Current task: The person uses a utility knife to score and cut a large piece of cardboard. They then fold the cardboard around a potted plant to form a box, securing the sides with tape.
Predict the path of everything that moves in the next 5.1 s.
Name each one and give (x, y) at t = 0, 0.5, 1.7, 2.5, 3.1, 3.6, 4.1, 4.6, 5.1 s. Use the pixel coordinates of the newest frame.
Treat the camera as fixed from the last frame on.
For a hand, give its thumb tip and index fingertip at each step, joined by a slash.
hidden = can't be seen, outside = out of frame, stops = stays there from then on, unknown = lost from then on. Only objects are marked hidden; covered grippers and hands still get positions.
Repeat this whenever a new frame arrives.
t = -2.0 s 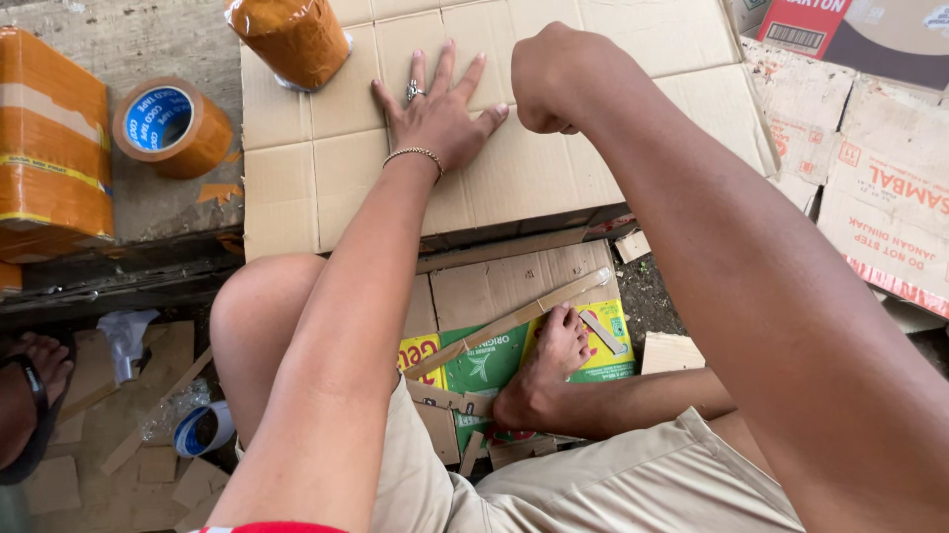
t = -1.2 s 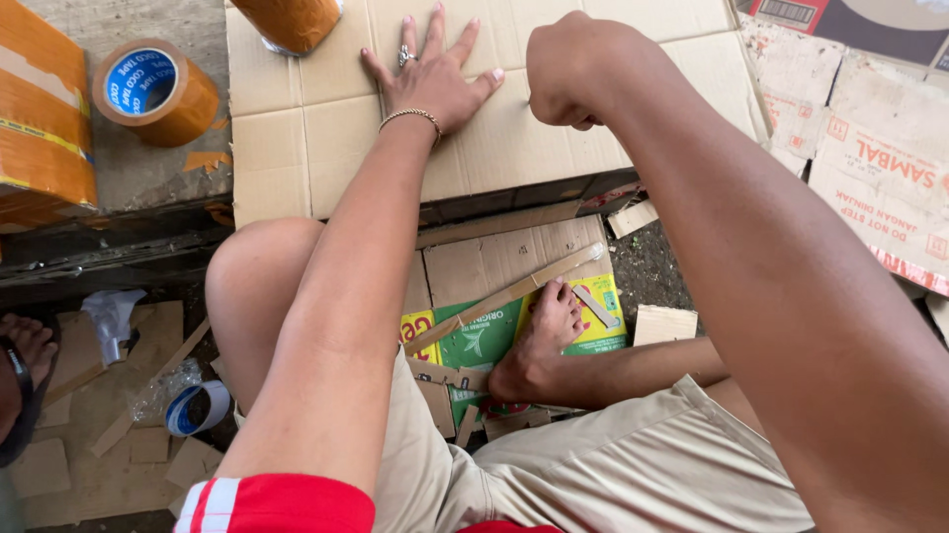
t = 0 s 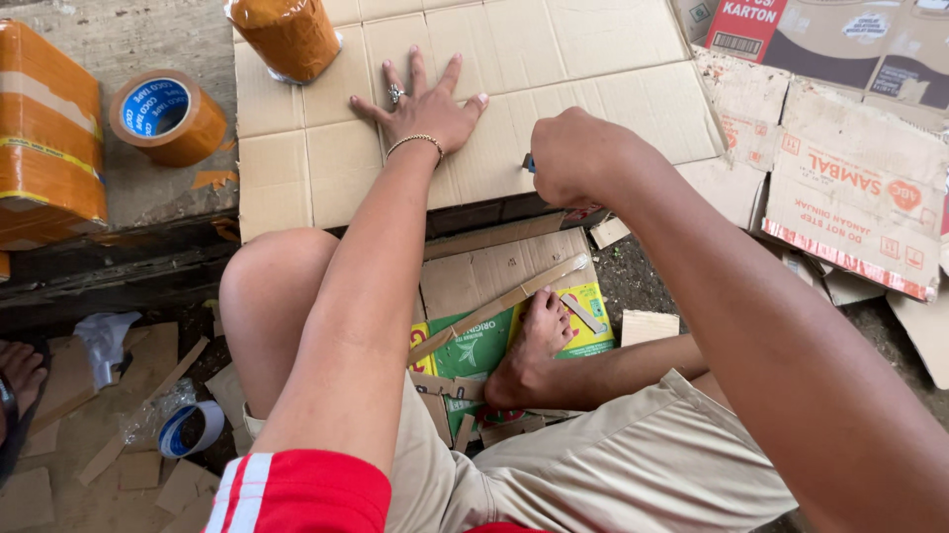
blue utility knife: (529, 163) (482, 235) outside outside (360, 11) (374, 36) (371, 64) (379, 115) (377, 134)
left hand: (483, 98)/(454, 50) (415, 128)/(386, 74) (425, 68)/(416, 20) (394, 50)/(384, 12) (328, 92)/(320, 53) (343, 99)/(334, 57) (345, 104)/(334, 59) (349, 114)/(339, 69) (348, 119)/(336, 74)
right hand: (568, 179)/(569, 178) (506, 268)/(518, 261) outside outside (366, 16)/(366, 12) (382, 43)/(382, 42) (381, 76)/(382, 66) (390, 127)/(389, 116) (386, 147)/(387, 132)

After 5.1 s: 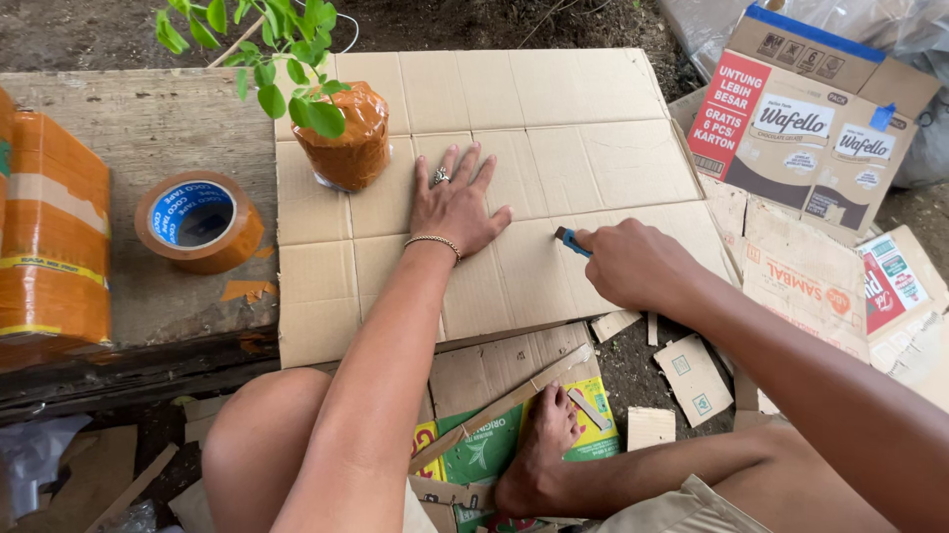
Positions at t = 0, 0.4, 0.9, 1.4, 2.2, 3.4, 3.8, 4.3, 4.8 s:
blue utility knife: (574, 241) (586, 293) (593, 318) (597, 329) (640, 181) (843, 77) (825, 50) (673, 102) (678, 65)
large creased cardboard sheet: (489, 182) (489, 182) (489, 182) (489, 182) (489, 182) (602, 167) (608, 161) (568, 169) (568, 169)
left hand: (507, 214)/(489, 154) (506, 212)/(488, 154) (510, 215)/(492, 157) (514, 215)/(496, 158) (554, 219)/(529, 172) (641, 204)/(651, 163) (639, 201)/(648, 163) (635, 199)/(644, 159) (518, 320)/(528, 244)
right hand: (600, 263)/(580, 237) (611, 331)/(602, 284) (625, 376)/(609, 314) (634, 398)/(614, 331) (661, 198)/(652, 164) (880, 98)/(882, 101) (864, 91)/(872, 93) (702, 130)/(727, 89) (658, 113)/(692, 48)

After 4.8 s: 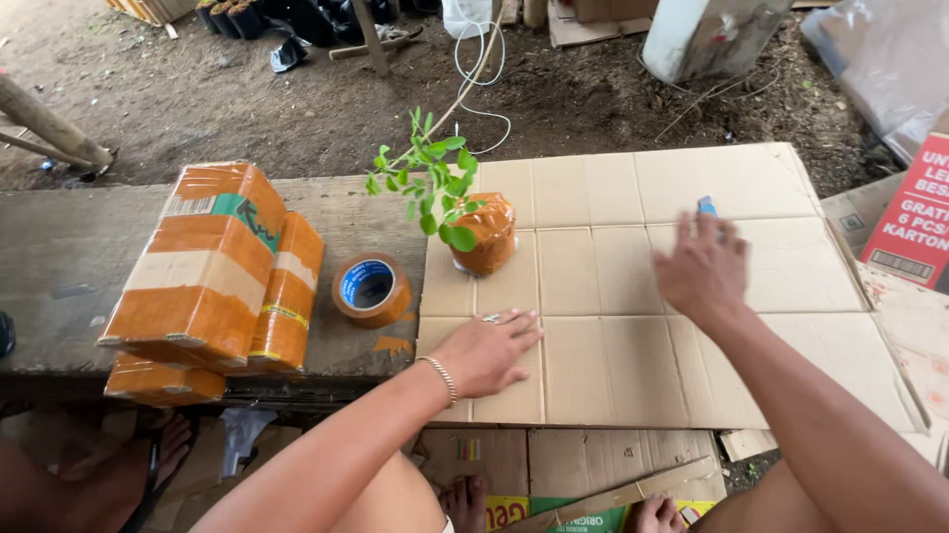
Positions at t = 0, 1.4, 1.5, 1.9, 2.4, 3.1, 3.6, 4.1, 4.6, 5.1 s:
blue utility knife: (707, 212) (722, 259) stops
large creased cardboard sheet: (630, 271) (630, 271) (630, 271) (630, 271) (652, 270) (662, 271) (663, 270) (653, 273) stops
small plant in orange tape-wrapped pot: (482, 234) (585, 312) (591, 312) (606, 317) (604, 345) (612, 365) (618, 365) (634, 345) (643, 335) (646, 337)
left hand: (524, 373)/(540, 331) (512, 361)/(488, 296) (512, 353)/(460, 292) (494, 335)/(444, 296) (491, 314)/(476, 300) (561, 315)/(564, 285) (568, 327)/(570, 297) (615, 349)/(590, 305) (632, 349)/(600, 307) (632, 347)/(602, 311)
right hand: (656, 255)/(689, 213) (570, 292)/(634, 281) (580, 294)/(629, 288) (603, 303)/(606, 298) (604, 336)/(610, 320) (615, 359)/(613, 340) (612, 362)/(610, 332) (628, 343)/(634, 325) (638, 327)/(636, 316) (639, 331)/(647, 321)

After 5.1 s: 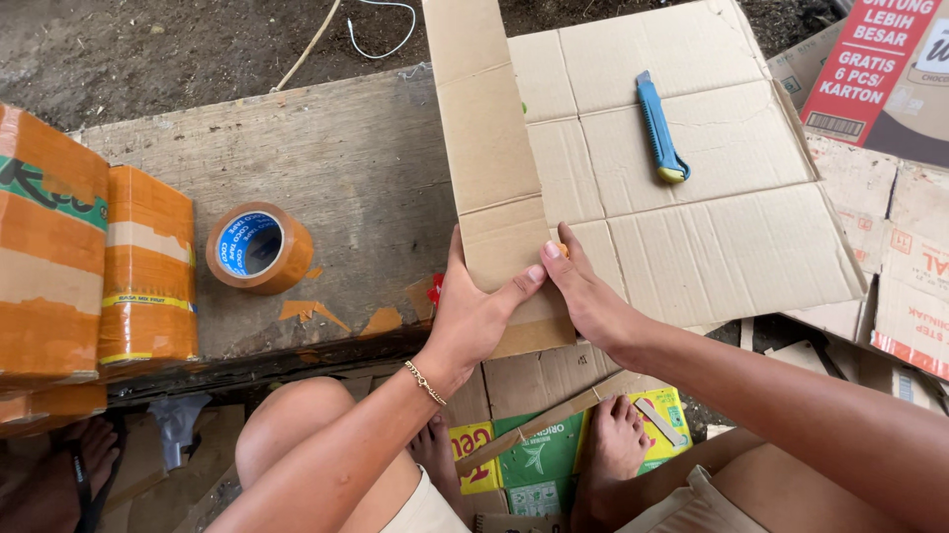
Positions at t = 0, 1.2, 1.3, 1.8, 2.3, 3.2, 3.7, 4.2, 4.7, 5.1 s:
large creased cardboard sheet: (571, 170) (570, 171) (567, 172) (574, 169) (586, 165) (603, 166) (602, 166) (602, 165) (619, 158) (619, 157)
left hand: (539, 269)/(498, 224) (534, 267)/(497, 223) (531, 266)/(495, 223) (476, 233)/(468, 224) (487, 242)/(474, 221) (566, 242)/(520, 222) (620, 256)/(546, 199) (620, 249)/(535, 197) (626, 250)/(516, 197) (590, 226)/(519, 187)
right hand: (550, 244)/(565, 228) (556, 253)/(562, 246) (552, 256)/(566, 243) (569, 254)/(562, 255) (597, 249)/(565, 263) (635, 246)/(628, 239) (641, 243)/(647, 254) (625, 237)/(636, 231) (632, 183)/(657, 250) (603, 204)/(643, 238)

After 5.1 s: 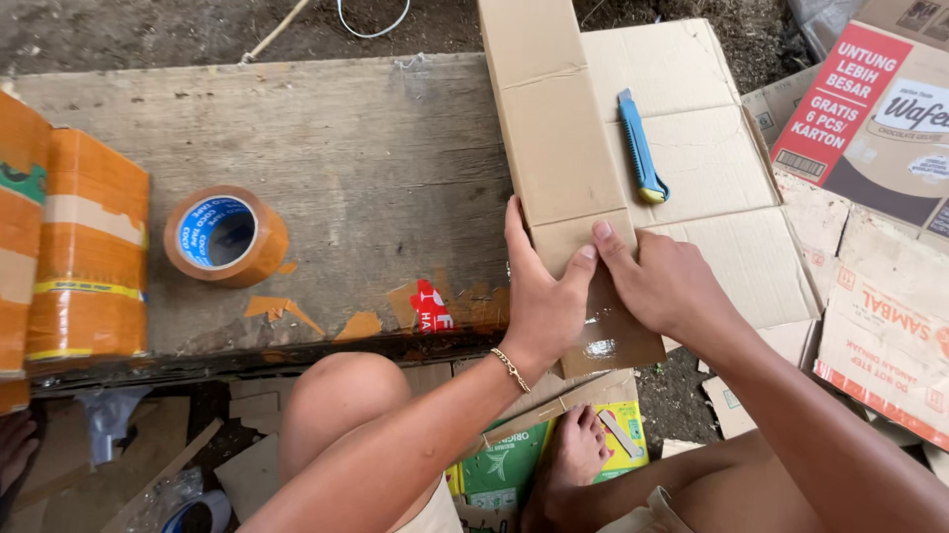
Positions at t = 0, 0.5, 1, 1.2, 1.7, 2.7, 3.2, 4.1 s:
large creased cardboard sheet: (611, 178) (603, 169) (594, 170) (589, 179) (496, 128) stops
left hand: (588, 251)/(517, 202) (583, 244)/(511, 181) (571, 237)/(500, 171) (550, 248)/(492, 184) (487, 185)/(409, 142) (480, 186)/(408, 115) (480, 183)/(398, 118) (471, 173)/(411, 121)
right hand: (600, 228)/(631, 263) (613, 211)/(613, 242) (597, 206)/(591, 235) (580, 227)/(575, 251) (495, 159)/(500, 181) (496, 217)/(510, 238) (501, 212)/(498, 235) (482, 208)/(508, 199)

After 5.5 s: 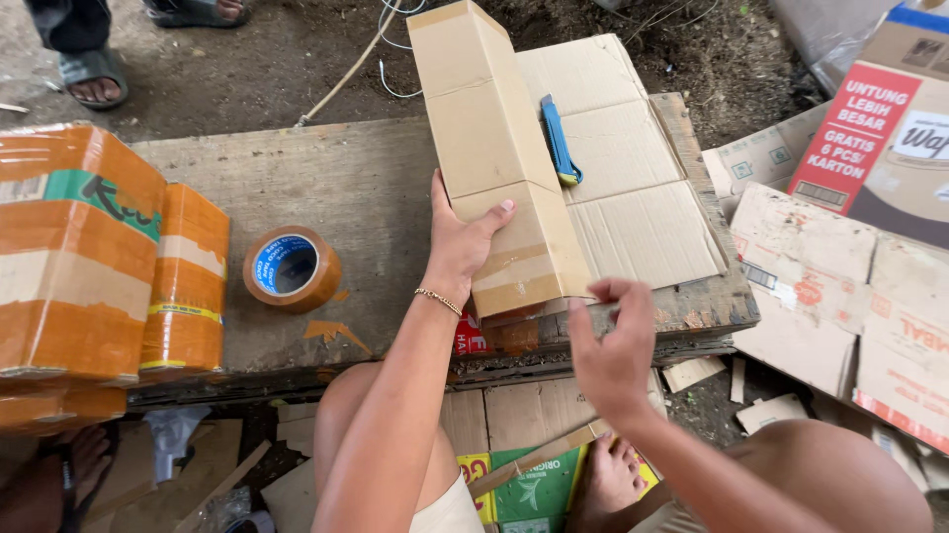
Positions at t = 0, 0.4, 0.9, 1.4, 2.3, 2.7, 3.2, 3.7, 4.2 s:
large creased cardboard sheet: (534, 170) (519, 176) (529, 163) (534, 172) (534, 168) (526, 172) (528, 172) (524, 173) (509, 161)
small plant in orange tape-wrapped pot: hidden (520, 321) (525, 314) (532, 309) (522, 311) (522, 311) (513, 319) (503, 325) (480, 318)
left hand: (512, 207)/(450, 165) (504, 212)/(434, 172) (514, 207)/(441, 163) (516, 208)/(439, 167) (517, 209)/(438, 166) (517, 205)/(442, 163) (504, 203)/(456, 150) (501, 208)/(464, 148) (479, 197)/(445, 139)
right hand: (573, 305)/(594, 292) (493, 330)/(542, 296) (518, 314)/(527, 301) (520, 323)/(532, 302) (612, 261)/(615, 274) (513, 189)/(515, 133) (530, 200)/(531, 161) (524, 208)/(523, 175) (501, 202)/(507, 168)

